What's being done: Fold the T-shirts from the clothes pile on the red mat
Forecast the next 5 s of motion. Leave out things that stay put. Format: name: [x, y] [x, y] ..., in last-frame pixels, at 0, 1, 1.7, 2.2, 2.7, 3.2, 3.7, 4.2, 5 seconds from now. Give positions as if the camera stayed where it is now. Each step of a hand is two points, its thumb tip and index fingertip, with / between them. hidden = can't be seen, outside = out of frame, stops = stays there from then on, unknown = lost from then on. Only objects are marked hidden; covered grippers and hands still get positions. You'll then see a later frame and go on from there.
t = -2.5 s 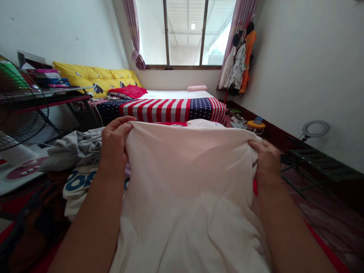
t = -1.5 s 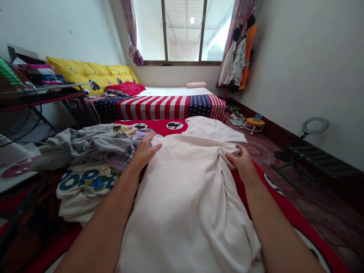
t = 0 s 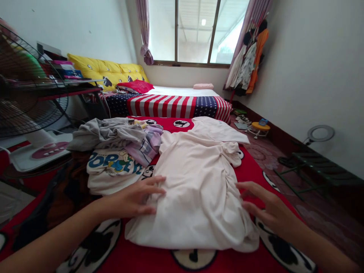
cream white T-shirt: [195, 190] [194, 165] [192, 164] [198, 166] [197, 192] [197, 192] [198, 197] [200, 198] [203, 196]
left hand: [154, 211]/[165, 194] [168, 159]/[166, 156] [147, 155]/[148, 153] [125, 164]/[125, 161] [127, 209]/[142, 197] [163, 217]/[167, 223] [160, 243]/[171, 224] [160, 211]/[164, 211] [160, 188]/[164, 182]
right hand: [242, 201]/[234, 186] [229, 166]/[226, 165] [235, 164]/[238, 166] [296, 185]/[296, 177] [281, 221]/[277, 215] [235, 230]/[235, 239] [245, 256]/[236, 245] [247, 202]/[242, 200] [278, 221]/[273, 218]

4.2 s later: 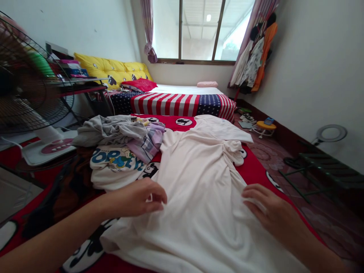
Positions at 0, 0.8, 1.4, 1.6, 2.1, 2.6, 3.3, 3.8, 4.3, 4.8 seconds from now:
cream white T-shirt: [200, 196] [204, 194] [205, 195] [204, 195] [211, 190] [211, 187] [212, 189] [203, 185] [203, 189] [214, 193]
left hand: [159, 208]/[163, 207] [161, 185]/[164, 180] [168, 179]/[170, 175] [199, 169]/[201, 161] [202, 167]/[200, 156] stops
right hand: [247, 201]/[243, 199] [280, 222]/[276, 219] [271, 208]/[269, 205] [249, 175]/[247, 166] [273, 162]/[273, 162] [233, 150]/[234, 146] [250, 157]/[260, 163] [221, 190]/[214, 189] [228, 173]/[229, 171] [274, 167]/[279, 167]

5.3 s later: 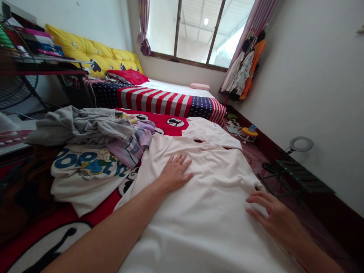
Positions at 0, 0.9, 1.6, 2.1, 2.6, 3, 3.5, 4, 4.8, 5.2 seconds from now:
cream white T-shirt: [200, 200] [202, 201] [202, 203] [201, 199] [199, 196] [199, 199] [201, 197] [201, 195] [198, 192] [198, 190]
right hand: [251, 204]/[250, 200] [252, 213]/[249, 215] [262, 226]/[259, 215] [261, 214]/[262, 210] [222, 181]/[226, 166] [218, 162]/[223, 153] [193, 175]/[191, 168] [192, 176]/[188, 173] [198, 170]/[195, 163] [205, 154]/[201, 151]

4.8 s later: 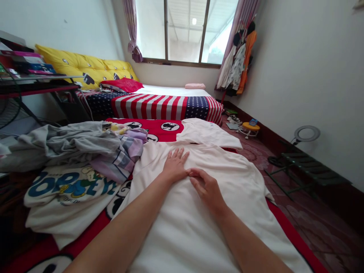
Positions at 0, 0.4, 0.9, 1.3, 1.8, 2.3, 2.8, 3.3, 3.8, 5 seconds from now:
cream white T-shirt: [196, 203] [196, 201] [199, 199] [201, 200] [201, 201] [198, 206] [196, 218] [194, 220] [193, 216] [185, 204]
right hand: [192, 179]/[189, 171] [198, 161]/[195, 157] [211, 159]/[208, 156] [224, 174]/[234, 166] [217, 163]/[221, 155] [215, 174]/[219, 162] unknown

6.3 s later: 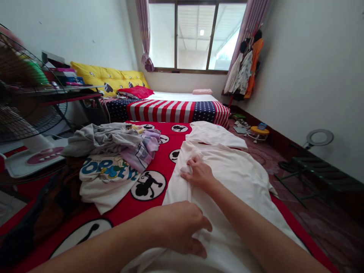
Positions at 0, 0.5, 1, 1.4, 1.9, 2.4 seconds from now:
cream white T-shirt: [219, 203] [216, 199] [214, 194] [216, 193] [214, 189] [215, 189]
left hand: [205, 259]/[213, 233] [195, 173]/[197, 162] [202, 183]/[205, 171] [202, 182]/[198, 164] stops
right hand: [186, 170]/[189, 164] [211, 177]/[216, 181] [208, 158]/[210, 156] [211, 157]/[214, 159] [188, 145]/[188, 146] [190, 138]/[189, 138]

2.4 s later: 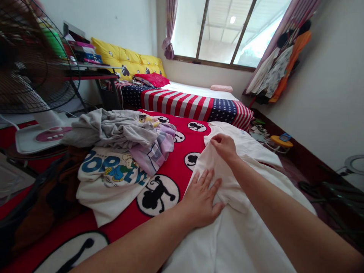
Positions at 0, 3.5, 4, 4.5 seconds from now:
cream white T-shirt: [238, 214] hidden hidden outside

